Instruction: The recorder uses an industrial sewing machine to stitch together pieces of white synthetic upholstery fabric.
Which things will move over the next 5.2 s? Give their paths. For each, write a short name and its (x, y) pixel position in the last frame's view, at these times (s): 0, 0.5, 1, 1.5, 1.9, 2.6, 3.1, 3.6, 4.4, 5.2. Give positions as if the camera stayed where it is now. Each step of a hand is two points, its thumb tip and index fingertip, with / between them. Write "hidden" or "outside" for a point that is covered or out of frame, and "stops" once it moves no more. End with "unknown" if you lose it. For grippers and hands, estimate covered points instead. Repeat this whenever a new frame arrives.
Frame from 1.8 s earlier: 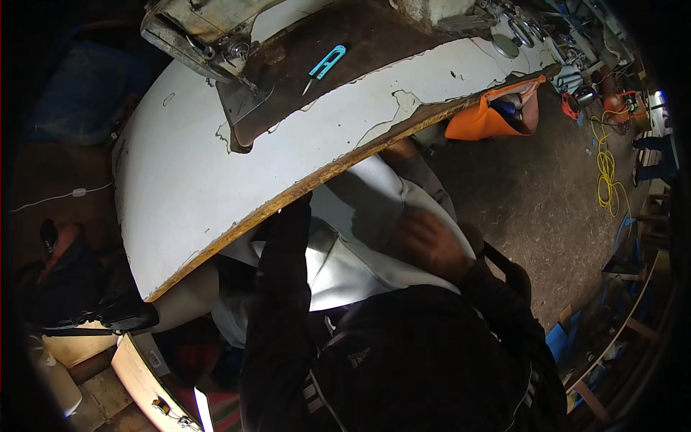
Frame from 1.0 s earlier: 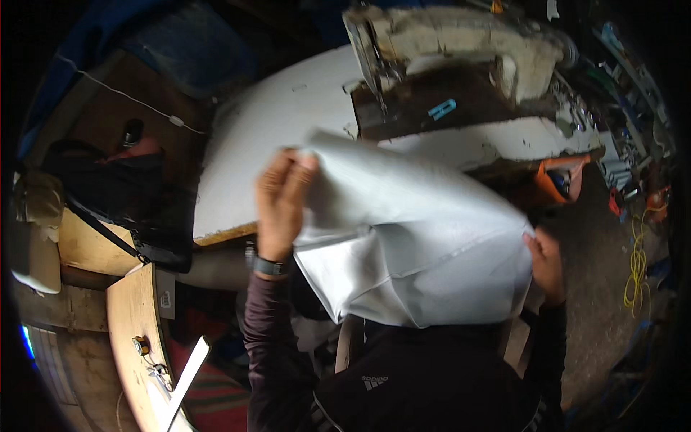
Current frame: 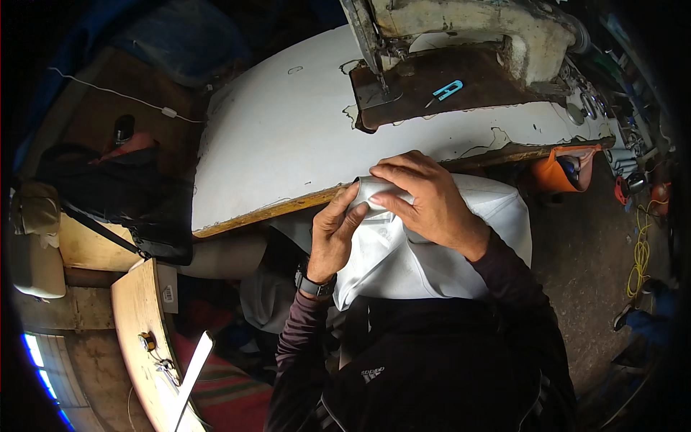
white upholstery fabric cover: (421, 246) (414, 252) (447, 253) (437, 227) (389, 220) (391, 242) (389, 246) (408, 249) (395, 226) (205, 177)
left hand: (362, 212)/(359, 182) (371, 204)/(362, 165) (356, 189)/(356, 183) (309, 155)/(313, 149) (267, 106)/(272, 103) (319, 165)/(315, 140) (324, 176)/(325, 161) (336, 174)/(337, 167) (223, 151)/(232, 141) (165, 42)/(159, 24)
right hand: (378, 200)/(378, 173) (381, 195)/(382, 184) (389, 205)/(391, 178) (503, 207)/(519, 185) (479, 211)/(488, 212) (364, 167)/(369, 156) (365, 171)/(369, 160) (350, 177)/(356, 165) (469, 196)/(475, 185) (318, 277)/(326, 273)

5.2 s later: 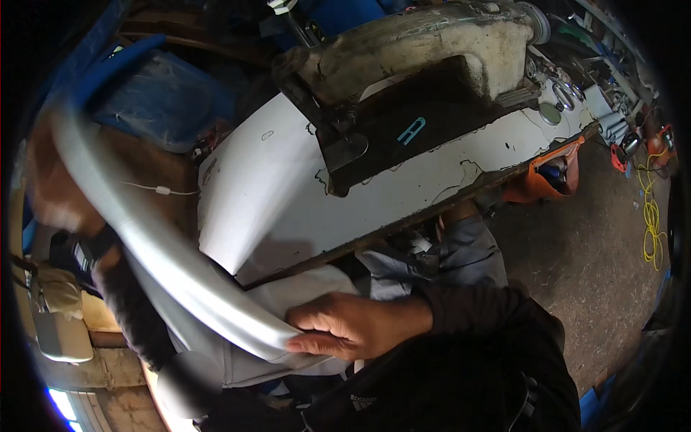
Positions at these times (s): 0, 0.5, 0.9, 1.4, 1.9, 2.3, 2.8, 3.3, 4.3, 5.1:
white upholstery fabric cover: (200, 286) (320, 251) (322, 249) (325, 251) (321, 251) (320, 241) (324, 234) (326, 230) (327, 237) (322, 238)
left hand: (134, 158)/(123, 143) (368, 180)/(363, 173) (374, 186)/(369, 177) (377, 188)/(372, 179) (371, 180)/(365, 171) (364, 170)/(356, 162) (354, 167)/(348, 161) (347, 155)/(334, 147) (351, 169)/(349, 153) (355, 172)/(355, 163)
right hand: (307, 348)/(316, 340) (396, 197)/(397, 193) (357, 147)/(362, 142) (394, 159)/(396, 146) (384, 165)/(385, 160) (395, 120)/(390, 109) (379, 200)/(371, 178) (375, 180)/(368, 160) (377, 174)/(372, 159) (371, 181)/(376, 178)

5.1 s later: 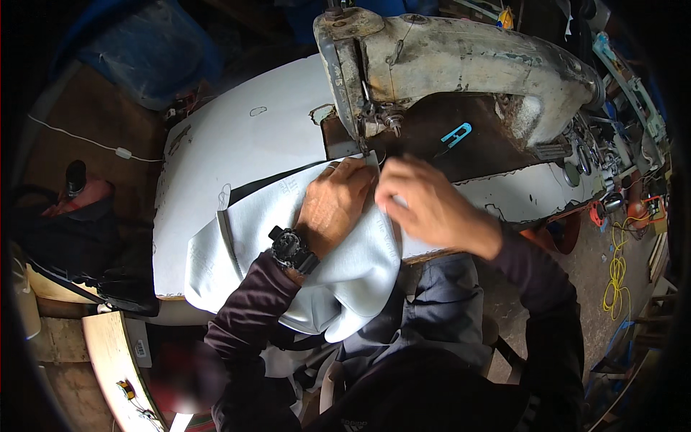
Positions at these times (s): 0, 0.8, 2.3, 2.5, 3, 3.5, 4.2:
left hand: (363, 183)/(364, 173) (363, 190)/(369, 177) (357, 199)/(367, 183) stops
right hand: (385, 203)/(392, 200) (602, 76)/(597, 65) (429, 189)/(419, 177) (602, 118)/(598, 109) (581, 54)/(586, 63) (590, 60)/(593, 65) (445, 179)/(432, 158)

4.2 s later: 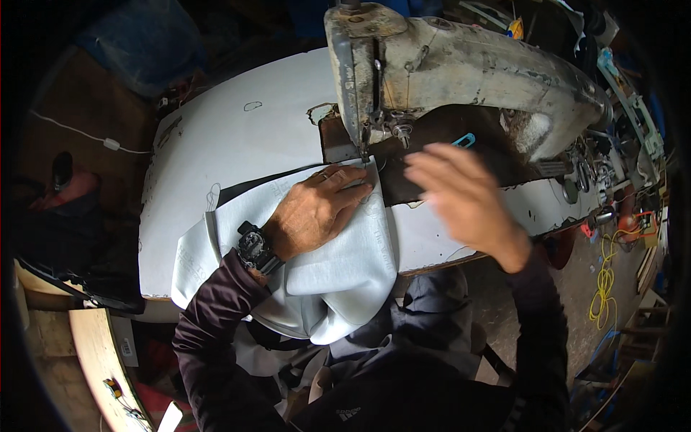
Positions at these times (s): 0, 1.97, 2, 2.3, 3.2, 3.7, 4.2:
white upholstery fabric cover: (299, 257) (289, 249) (288, 247) (289, 246) (278, 258) (304, 279) (287, 273)
left hand: (350, 204)/(366, 187) (216, 196)/(205, 181) (209, 202)/(196, 188) (196, 214)/(190, 211) (198, 154)/(196, 150) (262, 134)/(270, 124) (341, 301)/(347, 302)
right hand: (445, 189)/(433, 168) (401, 306)/(405, 296) (386, 313)/(391, 299) (355, 300)/(356, 298) (351, 361)/(331, 363) (356, 359)/(337, 364) (370, 338)/(378, 331)

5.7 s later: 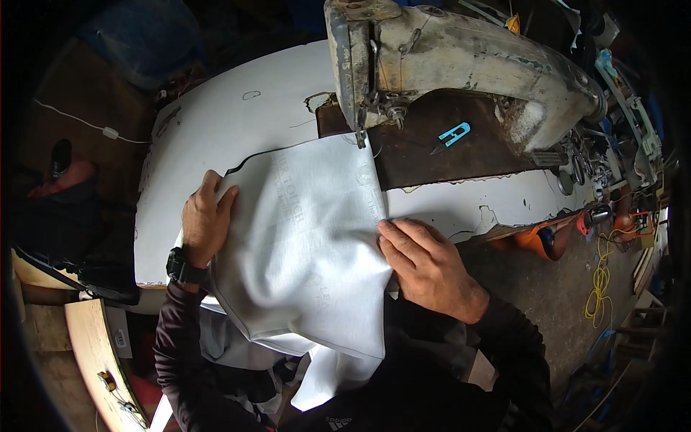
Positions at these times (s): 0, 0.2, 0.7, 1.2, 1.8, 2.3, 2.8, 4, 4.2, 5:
white upholstery fabric cover: (300, 248) (299, 250) (305, 238) (305, 226) (306, 217) (299, 222) (282, 249) (187, 146) (233, 194) (278, 246)
left hand: (237, 191)/(222, 185) (229, 178)/(217, 174) (229, 167)/(218, 161) (230, 152)/(219, 145) (228, 141)/(219, 134) (239, 126)/(232, 116) (159, 281)/(150, 275) (109, 95)/(95, 95) (127, 101)/(115, 89) (344, 315)/(335, 300)
right hand: (393, 261)/(386, 239) (389, 260)/(381, 238) (388, 236)/(382, 218) (389, 211)/(379, 197) (390, 189)/(377, 176) (397, 176)/(377, 157) (400, 324)/(403, 308) (342, 352)/(346, 355) (322, 360)/(335, 368) (345, 365)/(347, 360)

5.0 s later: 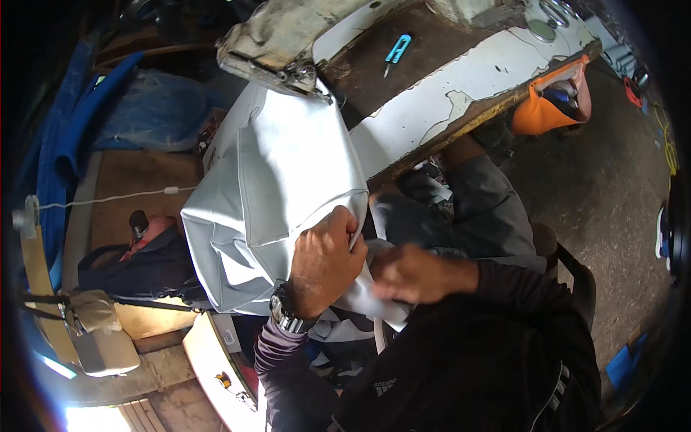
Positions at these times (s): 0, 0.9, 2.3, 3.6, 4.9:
white upholstery fabric cover: (286, 200) (283, 209) (290, 184) (291, 172) (262, 190)
left hand: (363, 240)/(347, 228) (350, 241)/(343, 234) (337, 144)/(342, 129) (315, 108)/(321, 96) (323, 199)/(314, 198)
right hand: (372, 285)/(386, 286) (379, 191)/(364, 184) (384, 179)/(373, 166) (365, 128)/(356, 121) (358, 132)/(353, 119)

